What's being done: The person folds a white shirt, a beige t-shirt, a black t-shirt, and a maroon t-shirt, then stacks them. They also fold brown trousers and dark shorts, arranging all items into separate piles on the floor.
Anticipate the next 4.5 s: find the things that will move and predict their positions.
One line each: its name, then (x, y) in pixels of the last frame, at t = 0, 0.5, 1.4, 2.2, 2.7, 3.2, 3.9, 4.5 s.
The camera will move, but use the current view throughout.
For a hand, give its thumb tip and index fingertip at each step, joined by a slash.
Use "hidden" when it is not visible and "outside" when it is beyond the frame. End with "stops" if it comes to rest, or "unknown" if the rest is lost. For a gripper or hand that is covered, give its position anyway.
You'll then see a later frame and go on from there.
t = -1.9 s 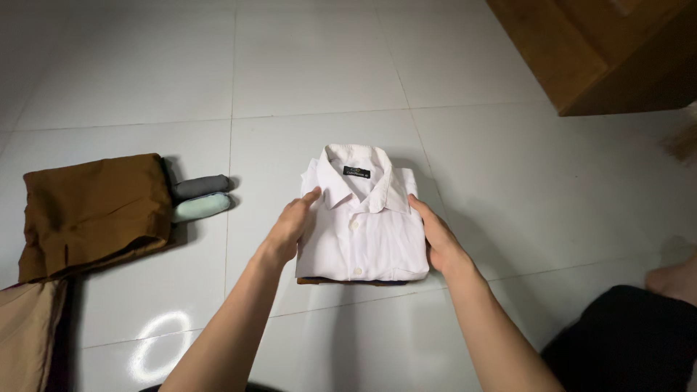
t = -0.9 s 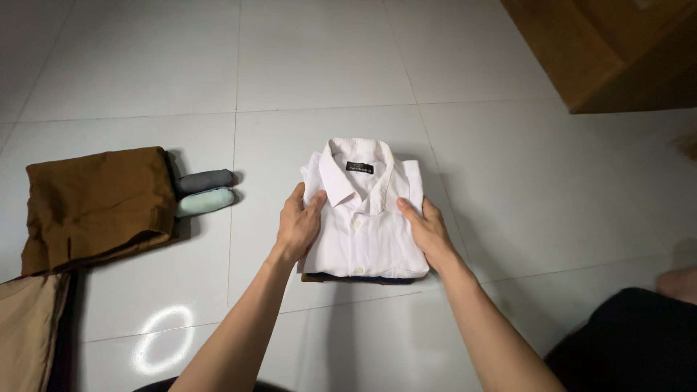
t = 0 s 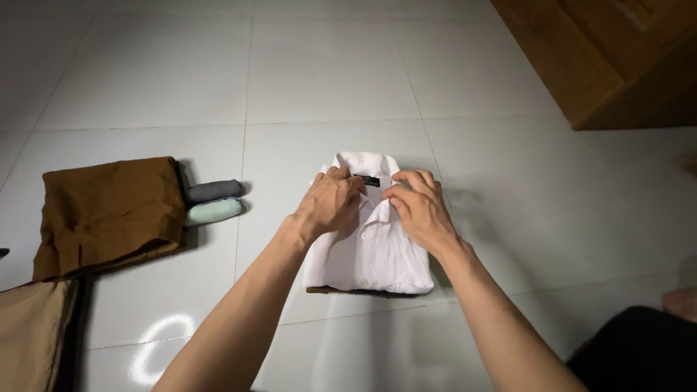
left hand: (353, 200)/(359, 194) (356, 218)/(355, 207) (342, 248)/(341, 215) (343, 241)/(341, 214) (345, 241)/(342, 213) (345, 241)/(340, 213) (321, 270)/(314, 237) (299, 275)/(294, 250)
right hand: (394, 199)/(388, 199) (378, 196)/(379, 192) (350, 235)/(347, 202) (352, 226)/(350, 192) (348, 225)/(351, 188) (346, 229)/(348, 201) (346, 232)/(352, 201) (344, 240)/(349, 207)

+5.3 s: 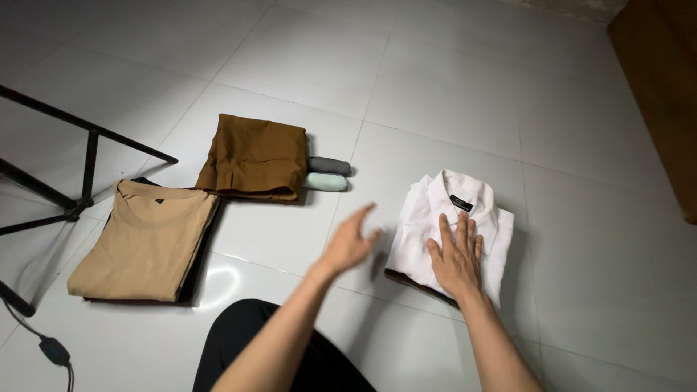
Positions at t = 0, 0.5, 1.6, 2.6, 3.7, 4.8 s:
beige t-shirt: (147, 242) (154, 249) (110, 261) outside (484, 233) (481, 242)
left hand: (379, 233)/(370, 206) (151, 263)/(92, 298) (99, 263)/(106, 259) (335, 360)/(389, 355) (449, 211)/(445, 203) (443, 215)/(433, 214)
right hand: (429, 241)/(445, 214) (385, 330)/(393, 291) (178, 374)/(182, 349) (541, 365)/(479, 317) (505, 241)/(510, 228) (500, 255)/(511, 249)

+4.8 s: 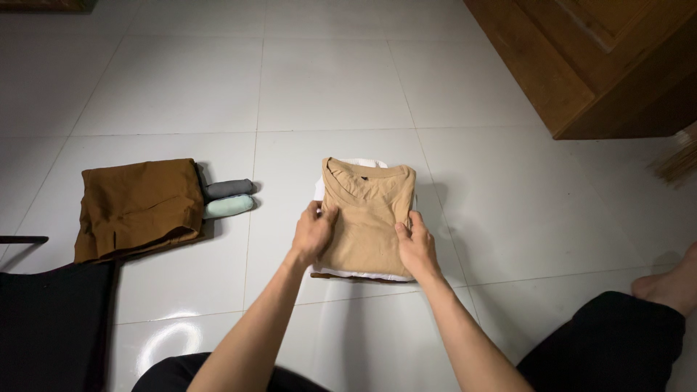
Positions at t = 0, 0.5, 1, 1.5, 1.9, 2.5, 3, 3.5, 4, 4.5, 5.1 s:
left hand: (334, 204)/(327, 205) (339, 172)/(331, 169) (338, 162)/(327, 163) (366, 196)/(363, 167) (366, 204)/(355, 178) (365, 202)/(347, 171) (365, 213)/(360, 189) stops
right hand: (398, 222)/(408, 212) (403, 183)/(406, 182) (406, 168)/(410, 165) (372, 204)/(369, 175) (371, 211)/(375, 179) (374, 206)/(383, 174) (369, 218)/(368, 191) stops

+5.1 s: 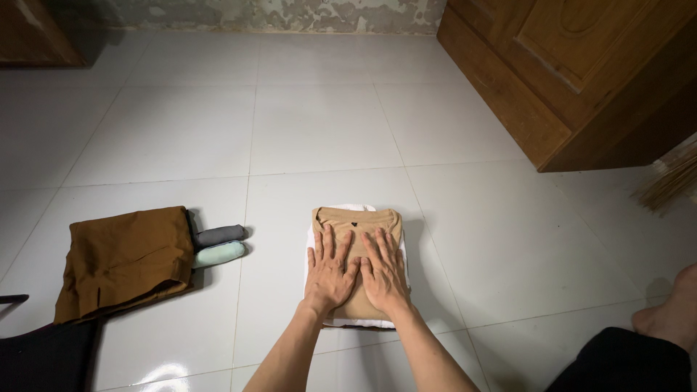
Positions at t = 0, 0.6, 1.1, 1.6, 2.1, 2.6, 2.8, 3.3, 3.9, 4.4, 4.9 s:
black t-shirt: (44, 360) (44, 360) (44, 360) (44, 360) (44, 360) (44, 360) (44, 360) (44, 360) outside outside outside
left hand: (358, 258)/(348, 231) (359, 258)/(348, 231) (358, 260)/(346, 231) (370, 310)/(350, 275) (347, 265)/(332, 230) (345, 229)/(330, 208) (319, 247)/(319, 226) outside outside outside outside
right hand: (364, 260)/(366, 234) (364, 260)/(365, 233) (365, 259)/(367, 232) (338, 242)/(340, 218) (359, 241)/(365, 213) (355, 267)/(364, 237) (363, 264)/(366, 235) (241, 349)/(232, 336) outside outside outside

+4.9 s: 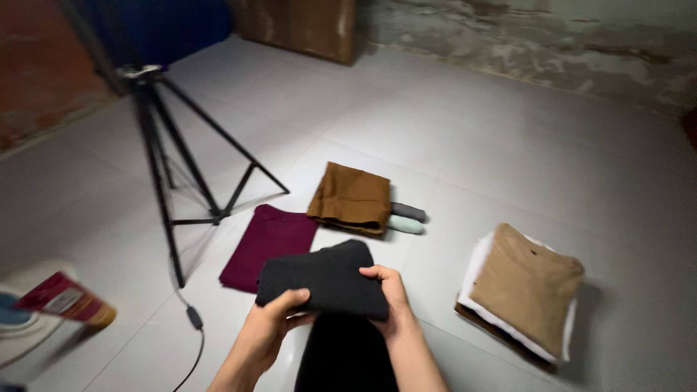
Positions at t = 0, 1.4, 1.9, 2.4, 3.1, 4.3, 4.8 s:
black t-shirt: (323, 281) (534, 284) (528, 287) (534, 283) stops
left hand: (301, 292)/(306, 280) (518, 255)/(510, 244) (518, 235)/(500, 235) (529, 224)/(525, 215) (528, 222)/(520, 212) (556, 261)/(535, 224) (547, 281)/(542, 255)
right hand: (364, 265)/(342, 264) (582, 309)/(595, 291) (590, 282)/(582, 284) (603, 264)/(607, 257) (597, 264)/(609, 260) (561, 263)/(576, 249) (547, 286)/(554, 263)

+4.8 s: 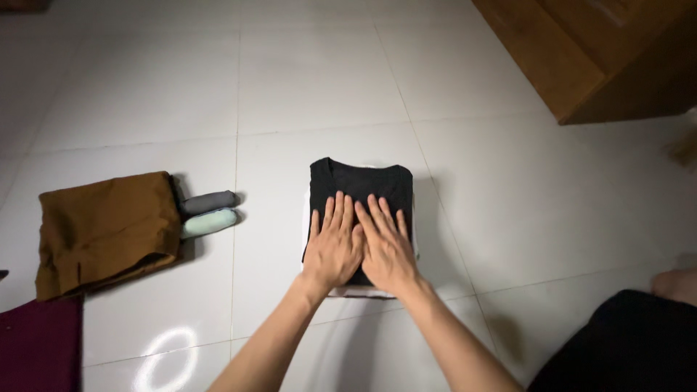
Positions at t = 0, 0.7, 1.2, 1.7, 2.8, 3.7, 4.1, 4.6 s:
left hand: (361, 233)/(348, 201) (340, 236)/(324, 208) (332, 235)/(320, 210) (329, 243)/(317, 216) (325, 245)/(310, 217) (310, 270)/(299, 262) (315, 271)/(305, 265) (316, 267)/(305, 261)
right hand: (364, 237)/(361, 206) (355, 235)/(361, 202) (347, 235)/(375, 199) (347, 241)/(374, 204) (349, 237)/(376, 200) (329, 241)/(333, 206) (332, 255)/(338, 219) (339, 258)/(347, 224)

